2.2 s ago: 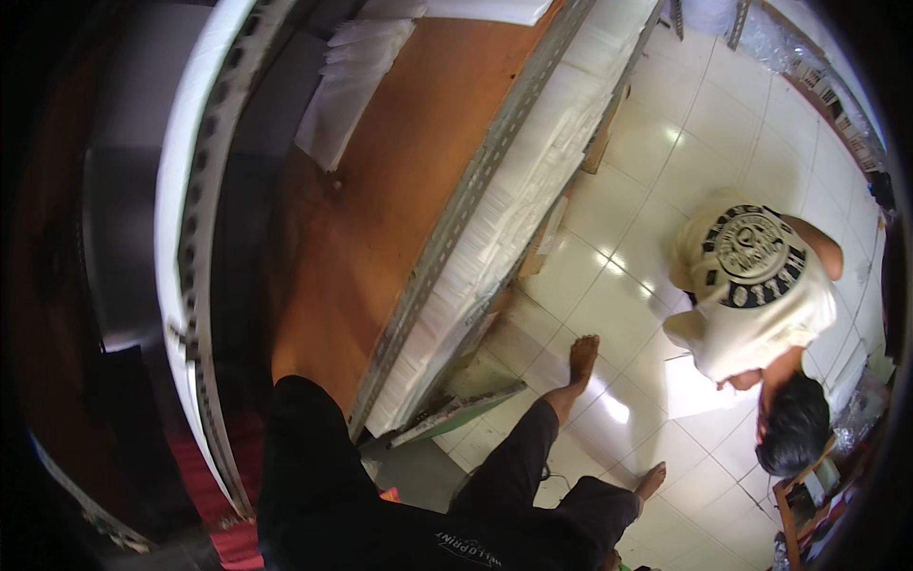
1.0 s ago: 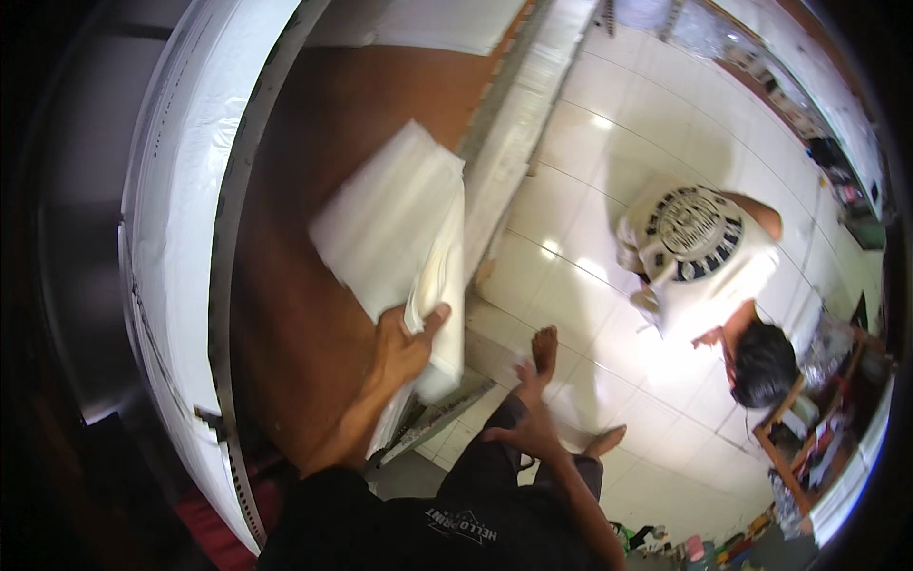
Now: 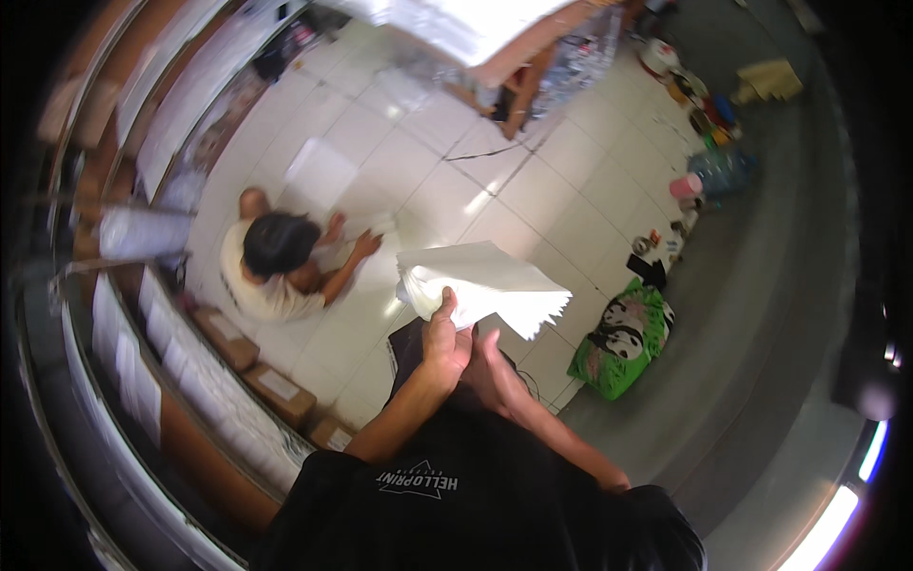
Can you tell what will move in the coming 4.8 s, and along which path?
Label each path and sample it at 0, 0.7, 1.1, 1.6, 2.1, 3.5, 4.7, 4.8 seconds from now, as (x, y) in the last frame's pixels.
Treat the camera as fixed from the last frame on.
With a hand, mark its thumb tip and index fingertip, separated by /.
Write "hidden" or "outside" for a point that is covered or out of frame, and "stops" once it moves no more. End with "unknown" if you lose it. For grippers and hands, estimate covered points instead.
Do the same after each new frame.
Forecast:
stack of white fabric bags: (482, 284) (693, 130) (738, 104) (758, 51) outside outside outside outside
left hand: (443, 289)/(451, 285) (635, 72)/(657, 76) (653, 14)/(653, 26) (690, 10)/(677, 6) outside outside outside outside
right hand: (484, 326)/(466, 337) (695, 133)/(695, 132) (763, 112)/(757, 110) (771, 47)/(765, 46) outside outside outside outside

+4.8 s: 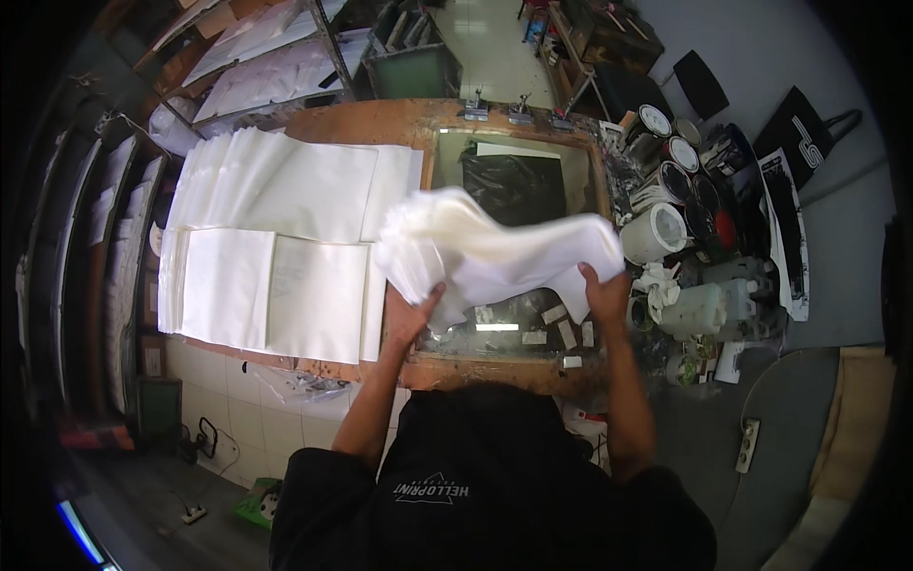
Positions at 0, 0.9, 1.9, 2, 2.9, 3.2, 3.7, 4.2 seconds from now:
stack of white fabric bags: (496, 256) (467, 269) (472, 261) (474, 264) (483, 257) (468, 275) (501, 263) (490, 222)
left hand: (442, 289)/(416, 267) (447, 291)/(428, 269) (495, 301)/(452, 251) (496, 302)/(457, 250) (452, 280)/(446, 264) (449, 294)/(443, 279) (484, 288)/(468, 263) (418, 289)/(374, 258)
right hand: (580, 267)/(592, 255) (494, 274)/(511, 262) (468, 311)/(445, 206) (479, 321)/(447, 220) (524, 273)/(533, 260) (498, 276)/(518, 253) (545, 256)/(539, 263) (572, 263)/(578, 255)

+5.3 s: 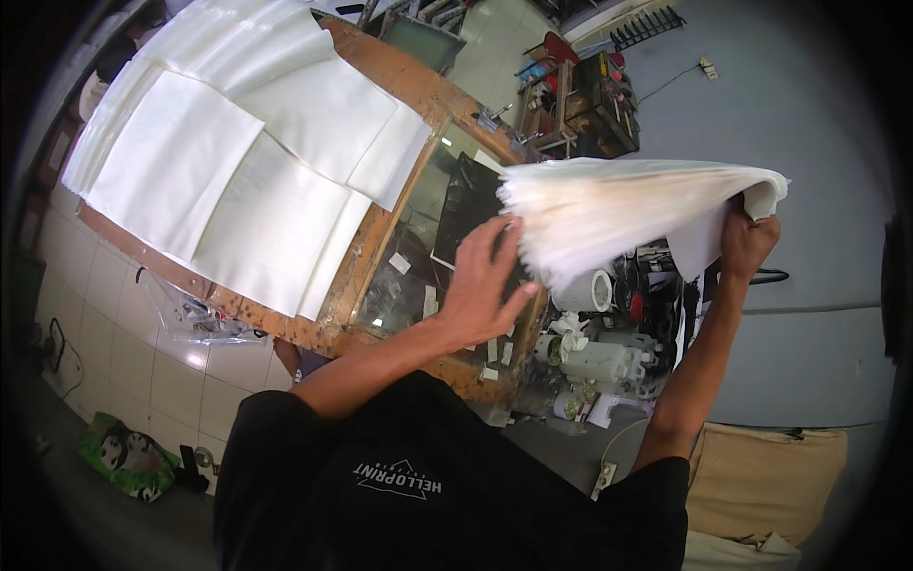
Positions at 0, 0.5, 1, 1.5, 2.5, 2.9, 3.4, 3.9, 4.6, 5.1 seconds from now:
stack of white fabric bags: (635, 210) (638, 197) (645, 202) (643, 229) (675, 244) (649, 224) (544, 271) (440, 275) (467, 245) (478, 240)
left hand: (527, 284)/(515, 220) (571, 297)/(566, 238) (590, 288)/(587, 244) (564, 257)/(554, 217) (549, 287)/(565, 256) (442, 179)/(454, 180) (471, 260)/(459, 243) (393, 260)/(373, 231) (415, 257)/(395, 214) (411, 241)/(400, 209)
right hand: (735, 191)/(736, 184) (741, 162)/(741, 165) (745, 179)/(743, 172) (760, 202)/(758, 187) (787, 212)/(788, 204) (755, 224)/(764, 230) (617, 265)/(613, 257) (494, 291)/(507, 286) (518, 280)/(531, 274) (518, 288)/(530, 284)

